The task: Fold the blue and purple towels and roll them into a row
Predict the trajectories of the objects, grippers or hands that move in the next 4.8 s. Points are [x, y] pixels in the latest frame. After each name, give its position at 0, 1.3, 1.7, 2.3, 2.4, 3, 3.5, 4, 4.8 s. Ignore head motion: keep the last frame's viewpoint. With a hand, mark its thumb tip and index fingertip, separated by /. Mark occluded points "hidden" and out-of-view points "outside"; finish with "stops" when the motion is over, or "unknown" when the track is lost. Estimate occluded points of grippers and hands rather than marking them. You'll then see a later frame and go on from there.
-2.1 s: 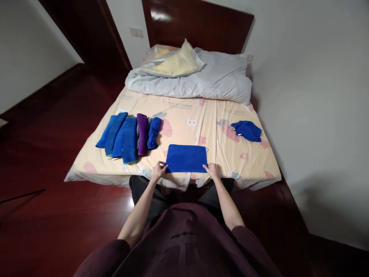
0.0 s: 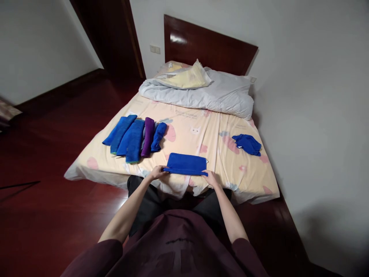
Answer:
right hand: [203, 175]/[201, 171] [202, 172]/[204, 176] [202, 173]/[206, 177] [202, 172]/[205, 177] [202, 173]/[205, 177] [203, 176]/[205, 176] [204, 178]/[199, 174] [201, 179]/[199, 173] [206, 177]/[201, 172]

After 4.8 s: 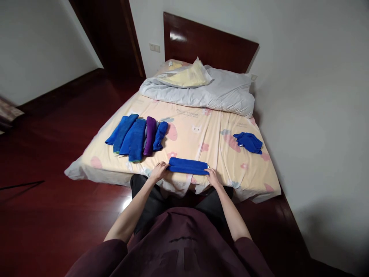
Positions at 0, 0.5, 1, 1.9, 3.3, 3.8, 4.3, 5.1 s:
folded blue towel: [188, 166] [188, 166] [188, 168] [188, 168] [188, 168] [189, 167] [192, 163] [192, 150]
left hand: [166, 171]/[171, 167] [170, 166]/[169, 165] [168, 164]/[169, 166] [168, 165]/[169, 166] [178, 171]/[178, 175] unknown
right hand: [208, 175]/[203, 170] [206, 170]/[206, 171] [207, 169]/[207, 173] [206, 169]/[209, 175] [206, 170]/[208, 174] [206, 170]/[208, 174] [206, 167]/[209, 164] [185, 150]/[189, 149]

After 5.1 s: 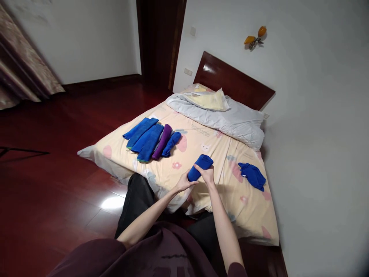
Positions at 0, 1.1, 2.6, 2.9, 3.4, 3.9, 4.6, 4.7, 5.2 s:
folded blue towel: [199, 167] [171, 149] [170, 151] [170, 151] [167, 145] [167, 149] stops
left hand: [198, 181]/[196, 170] [168, 163]/[167, 158] [170, 164]/[167, 160] [170, 163]/[167, 159] [168, 162]/[168, 154] [177, 177]/[183, 172] [200, 187]/[200, 188] stops
right hand: [195, 165]/[198, 166] [161, 147]/[168, 145] [161, 150]/[169, 146] [160, 150]/[171, 144] [163, 161]/[177, 155] [190, 176]/[193, 174] unknown

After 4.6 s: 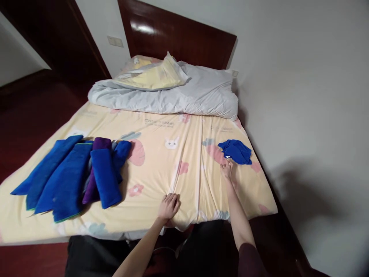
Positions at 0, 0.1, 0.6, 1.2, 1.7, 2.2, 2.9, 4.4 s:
blue towel with white tag: [236, 152] [236, 152] [234, 152] [210, 197] [210, 211] [199, 224] [191, 252] [148, 235]
left hand: [178, 200]/[178, 201] [178, 200]/[178, 201] [178, 200]/[178, 201] [178, 200]/[178, 201] [207, 220]/[210, 215] [171, 204]/[177, 199] [172, 256]/[180, 248] outside

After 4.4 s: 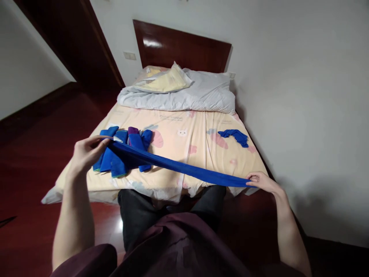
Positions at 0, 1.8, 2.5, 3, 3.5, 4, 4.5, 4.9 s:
blue towel with white tag: [180, 167] [201, 141] [197, 158] [196, 162] stops
left hand: [111, 141]/[111, 139] [143, 127]/[144, 127] [156, 171]/[159, 172] [152, 176]/[156, 176] [182, 165]/[183, 158] [181, 166]/[182, 158] [181, 166]/[182, 158] [187, 164]/[188, 157]
right hand: [246, 184]/[248, 181] [263, 142]/[261, 140] [238, 174]/[236, 175] [240, 178]/[236, 177] [184, 165]/[181, 157] [194, 163]/[192, 158] [227, 164]/[226, 160] [228, 165]/[228, 160]

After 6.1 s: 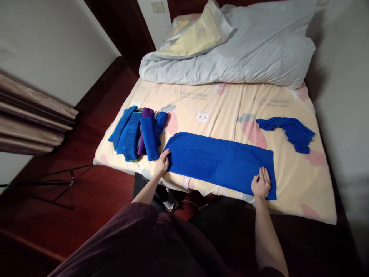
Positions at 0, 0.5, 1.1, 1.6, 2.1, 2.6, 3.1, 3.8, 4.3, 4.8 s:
left hand: [168, 157]/[172, 150] [171, 133]/[172, 131] [174, 126]/[174, 126] [192, 147]/[195, 140] [180, 138]/[178, 130] stops
right hand: [259, 176]/[260, 167] [258, 176]/[260, 167] [258, 176]/[260, 167] [258, 176]/[260, 167] [258, 176]/[260, 166] [239, 161]/[242, 152] [188, 146]/[189, 138] [247, 155]/[250, 147] [262, 157]/[268, 150] [263, 157]/[271, 151]

